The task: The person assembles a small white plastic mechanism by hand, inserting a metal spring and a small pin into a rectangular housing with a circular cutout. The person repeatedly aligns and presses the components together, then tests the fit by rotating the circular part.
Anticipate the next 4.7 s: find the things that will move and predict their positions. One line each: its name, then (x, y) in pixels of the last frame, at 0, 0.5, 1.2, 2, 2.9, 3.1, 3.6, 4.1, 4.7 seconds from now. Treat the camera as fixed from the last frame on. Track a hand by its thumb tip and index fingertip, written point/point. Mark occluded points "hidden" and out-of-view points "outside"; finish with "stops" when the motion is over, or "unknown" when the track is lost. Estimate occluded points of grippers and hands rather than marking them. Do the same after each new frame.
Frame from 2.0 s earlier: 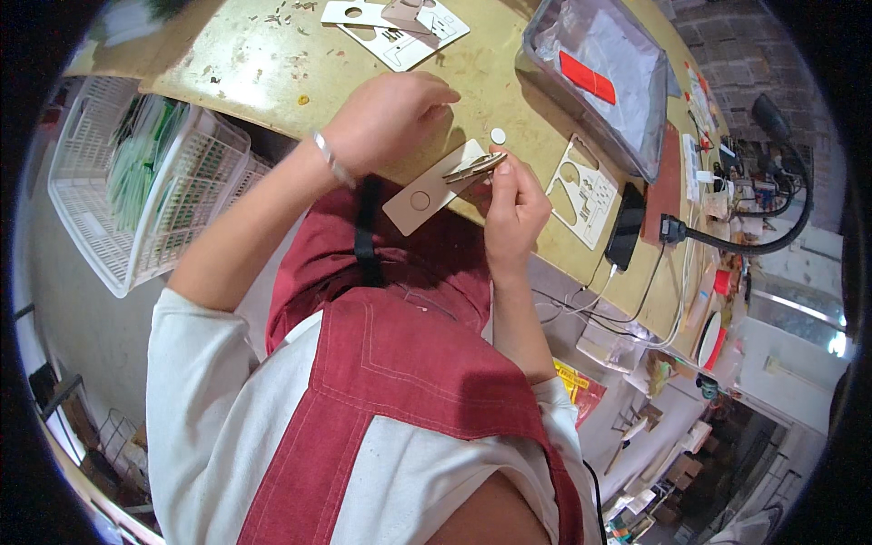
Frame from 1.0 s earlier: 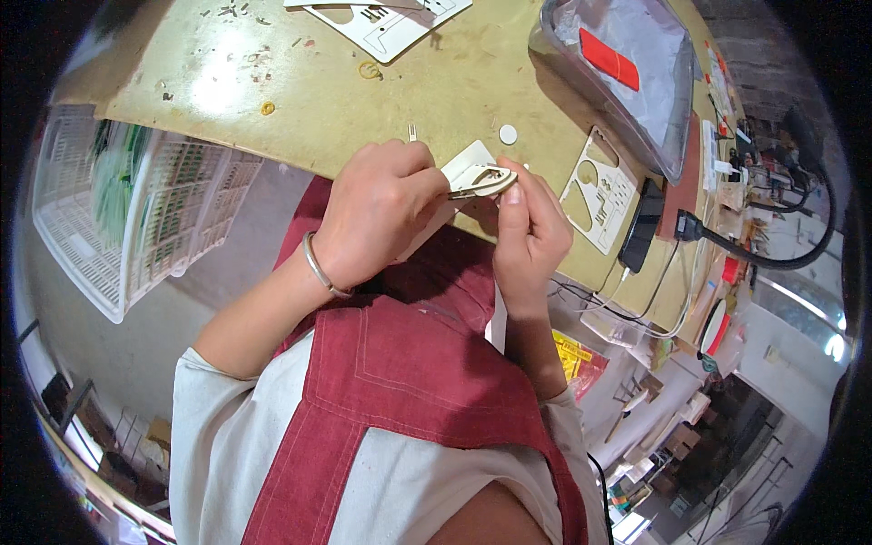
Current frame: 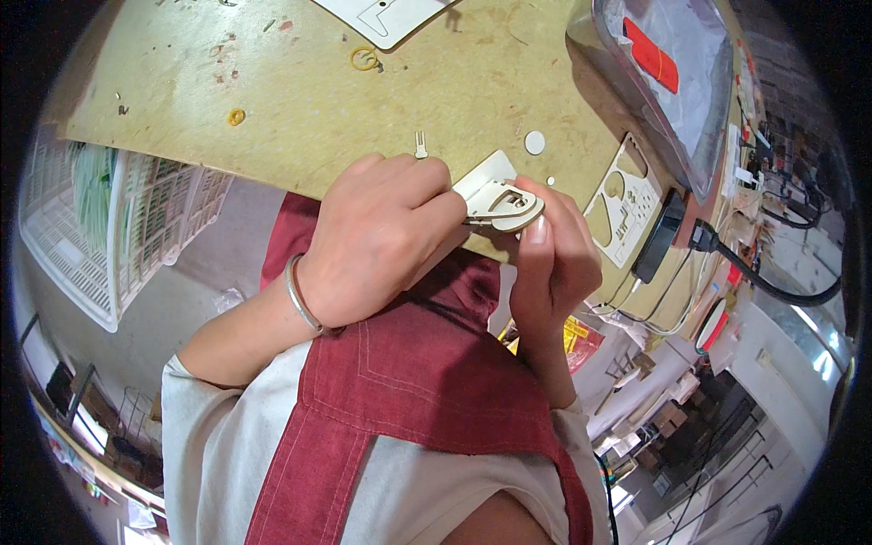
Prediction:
rectangular base plate with hole and upright bracket: (484, 195) (442, 230) (448, 206) (460, 198) (457, 209) (455, 239) (465, 253) (469, 248) (468, 262)
small forked pin: hidden hidden hidden (528, 198) (541, 215) (537, 238) hidden hidden hidden
flat oval piece with small hole: (519, 213) (511, 195) (507, 164) (516, 172) (527, 184) (527, 210) (519, 244) (519, 247) (521, 296)
round punch-out disc: hidden (423, 217) (421, 169) (449, 169) (465, 183) (468, 218) hidden hidden (416, 215)
left hand: (454, 228)/(436, 228) (451, 201)/(506, 167) (457, 176)/(526, 135) (474, 182)/(529, 149) (422, 244)/(410, 233) (435, 284)/(429, 273) (448, 285)/(445, 269) (470, 261)/(485, 244) (445, 299)/(468, 258)
right hand: (529, 218)/(523, 183) (525, 194)/(521, 166) (522, 176)/(515, 154) (488, 192)/(517, 163) (496, 199)/(527, 167) (493, 225)/(521, 187) (489, 259)/(510, 218) (489, 264)/(506, 222) (487, 293)/(503, 252)

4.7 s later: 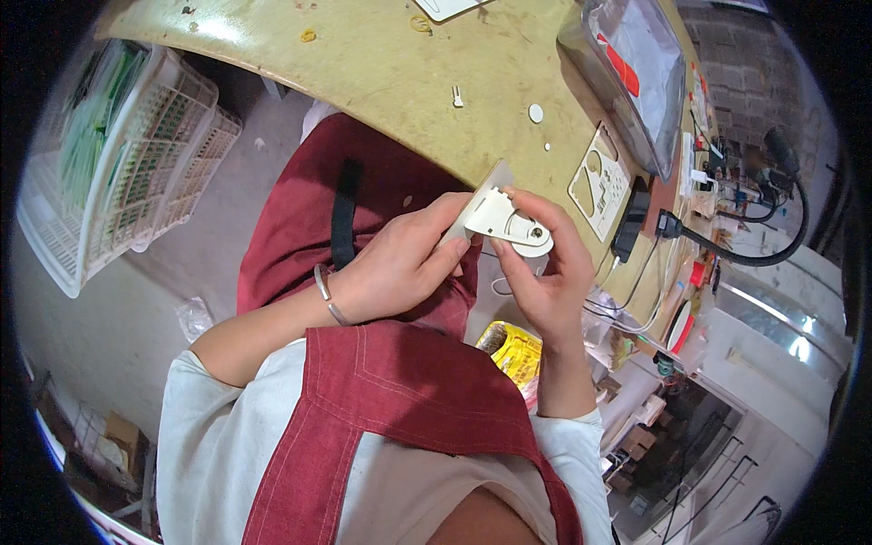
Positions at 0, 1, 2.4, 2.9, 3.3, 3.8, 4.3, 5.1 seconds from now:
rectangular base plate with hole and upright bracket: (482, 210) (495, 243) (464, 253) (443, 278) (428, 287) (429, 298) (435, 270) (512, 230)
small forked pin: hidden hidden (484, 299) (443, 326) (409, 335) (422, 360) (426, 285) hidden
flat oval piece with small hole: (531, 240) (495, 316) (459, 291) (414, 311) (394, 322) (404, 351) (413, 274) (562, 215)
left hand: (460, 245)/(481, 207) (437, 261)/(501, 217) (477, 333)/(461, 206) (440, 358)/(437, 220) (412, 368)/(417, 235) (428, 393)/(421, 252) (437, 300)/(433, 225) (594, 214)/(529, 202)
right hand: (498, 243)/(515, 197) (477, 282)/(512, 282) (456, 290)/(518, 258) (465, 314)/(522, 252) (441, 289)/(442, 258) (435, 306)/(443, 285) (420, 314)/(463, 219) (528, 220)/(581, 158)

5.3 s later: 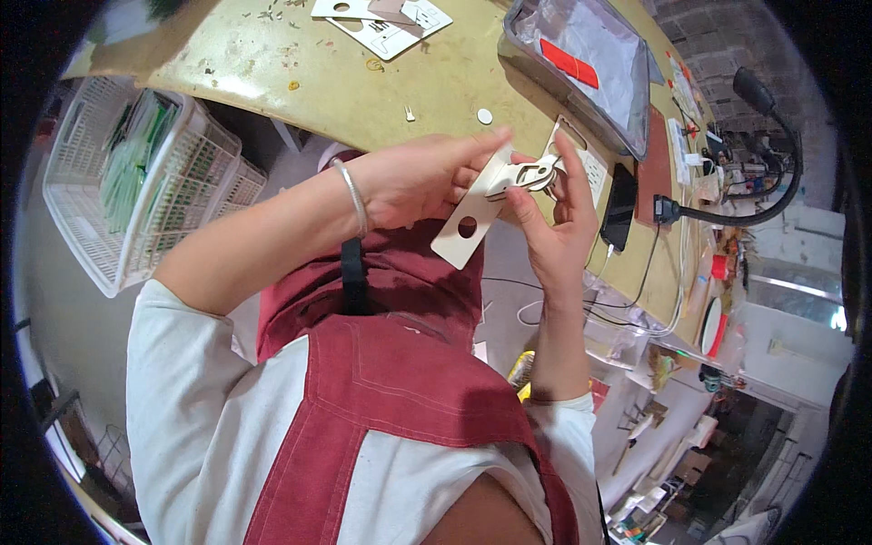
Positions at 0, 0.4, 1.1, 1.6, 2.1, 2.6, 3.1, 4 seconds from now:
rectangular base plate with hole and upright bracket: (480, 204) (473, 201) (484, 180) (457, 182) stops
flat oval piece with small hole: (537, 177) (524, 174) (533, 193) (490, 153) (482, 148) (484, 143) stops
left hand: (508, 133)/(513, 184) (480, 159)/(506, 178) (480, 203)/(482, 183) (449, 167)/(460, 140) (473, 167)/(470, 139) (469, 161)/(468, 134) (487, 131)/(503, 117) (481, 146)/(516, 125)
right hand: (506, 194)/(552, 134) (496, 191)/(535, 147) (491, 202)/(551, 168) (471, 174)/(532, 123) (478, 180)/(502, 146) (491, 161)/(485, 156) (496, 157)/(492, 152) (494, 170)/(500, 158)

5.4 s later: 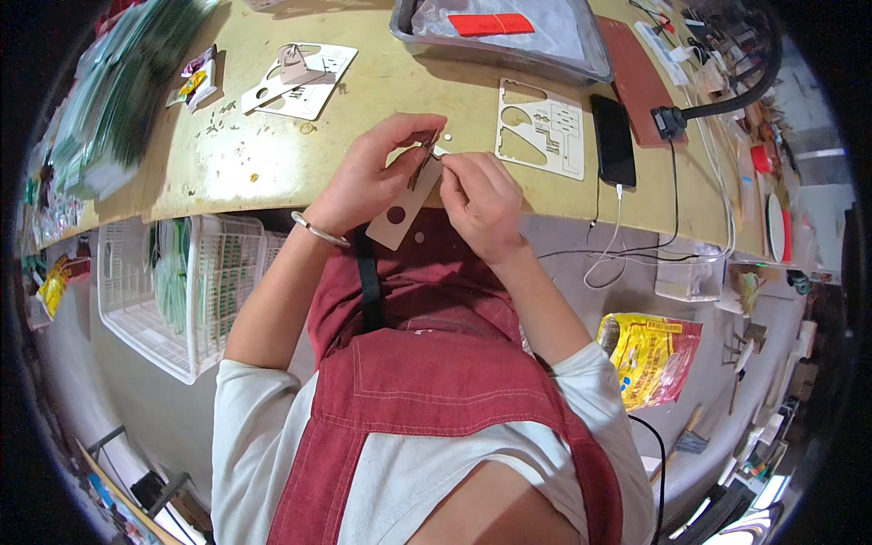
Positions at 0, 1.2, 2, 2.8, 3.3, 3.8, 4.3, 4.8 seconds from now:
rectangular base plate with hole and upright bracket: (409, 198) (412, 196) (416, 197) (417, 202) (417, 204) (419, 201) (400, 172) (365, 171)
small forked pin: (437, 157) (441, 162) (435, 157) (428, 161) (421, 166) (442, 168) (473, 205) (427, 217)
flat oval piece with small hole: (428, 147) (428, 149) (419, 156) hidden hidden hidden (359, 148) (365, 148)
left hand: (418, 154)/(440, 123) (419, 156)/(439, 125) (413, 160)/(430, 132) (407, 167)/(414, 154) (405, 174)/(411, 160) (410, 197)/(413, 131) (393, 172)/(379, 130) (375, 160)/(388, 129)
right hand: (447, 174)/(447, 159) (448, 177)/(450, 165) (439, 170)/(438, 163) (433, 181)/(431, 169) (414, 184)/(418, 176) (437, 183)/(441, 179) (455, 224)/(462, 218) (416, 229)/(427, 216)

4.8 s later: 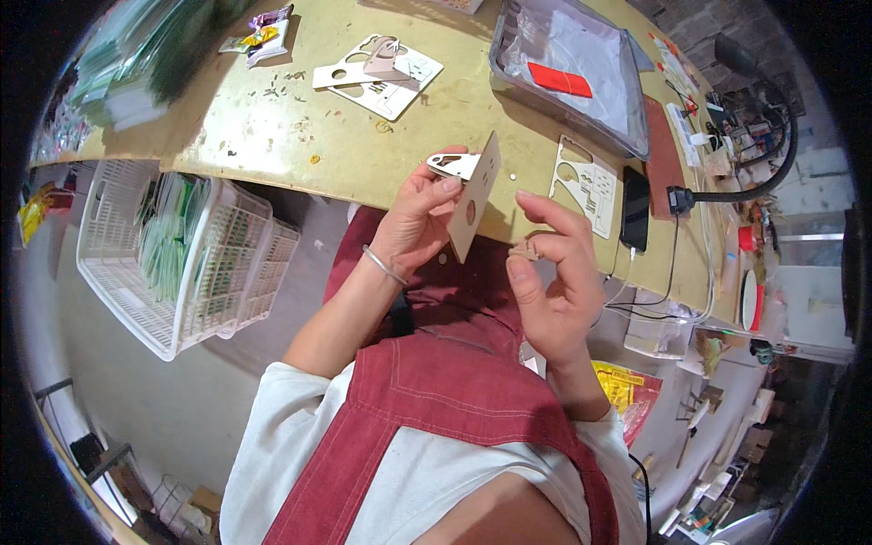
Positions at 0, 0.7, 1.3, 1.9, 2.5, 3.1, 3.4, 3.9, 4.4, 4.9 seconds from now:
rectangular base plate with hole and upright bracket: (473, 193) (480, 196) (514, 207) (502, 201) (463, 211) (459, 204) stops
small forked pin: (523, 251) (549, 215) (522, 219) (523, 208) (493, 197) (499, 208) (463, 230) (462, 201) (485, 179) (474, 172)
flat oval piece with small hole: (444, 166) (460, 172) (473, 178) (422, 182) (463, 177) (449, 191) (459, 176) (455, 185) (471, 160) (474, 160)
left hand: (457, 181)/(465, 154) (450, 188)/(479, 162) (483, 200)/(490, 159) (455, 179)/(460, 154) (466, 179)/(484, 150) (446, 182)/(467, 153) (445, 179)/(465, 136) (447, 172)/(441, 174) (452, 175)/(462, 152) (459, 175)/(471, 153)
right hand: (511, 259)/(523, 250) (548, 218)/(555, 211) (513, 225)/(513, 209) (517, 214)/(516, 207) (487, 206)/(481, 200) (496, 220)/(491, 211) (472, 242)/(482, 230) (469, 258)/(476, 248) (488, 193)/(488, 201) (482, 184)/(481, 184)

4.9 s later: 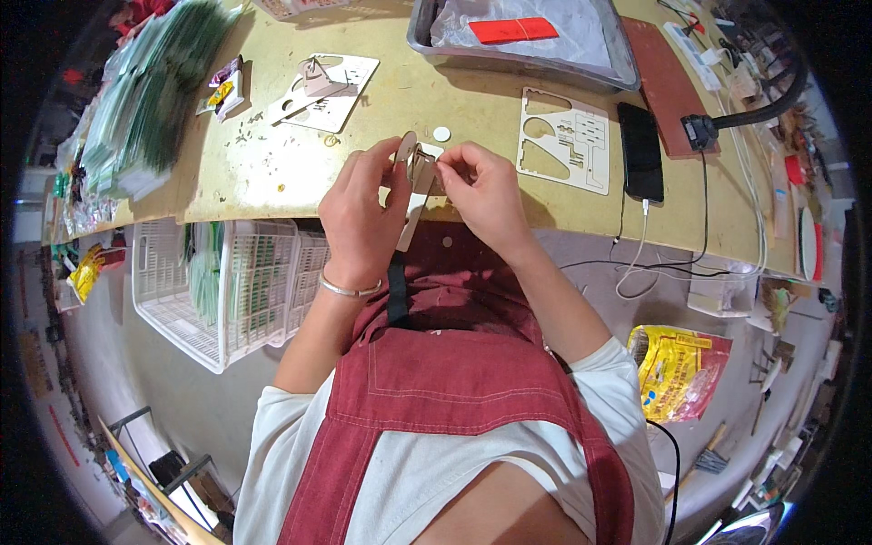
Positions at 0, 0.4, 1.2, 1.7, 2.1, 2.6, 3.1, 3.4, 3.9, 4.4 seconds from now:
rectangular base plate with hole and upright bracket: (417, 195) (417, 195) (421, 192) (420, 175) (423, 177) (427, 182) (426, 190) stops
small forked pin: hidden hidden hidden hidden hidden hidden hidden (381, 166) (393, 166) (407, 166)
flat oval piece with small hole: (406, 149) (410, 148) (414, 147) (420, 148) (427, 144) (428, 146) stops
left hand: (397, 168)/(397, 144) (400, 165)/(401, 144) (407, 173)/(403, 152) (416, 172)/(407, 165) (423, 169)/(410, 164) (426, 171)/(414, 164) (409, 177)/(398, 170) (367, 172)/(365, 164) (382, 147)/(381, 149) (401, 136)/(406, 147)
right hand: (438, 167)/(440, 167) (436, 162)/(438, 161) (439, 162)/(442, 163) (444, 159)/(444, 156) (447, 157)/(445, 150) (451, 155)/(448, 146) stops

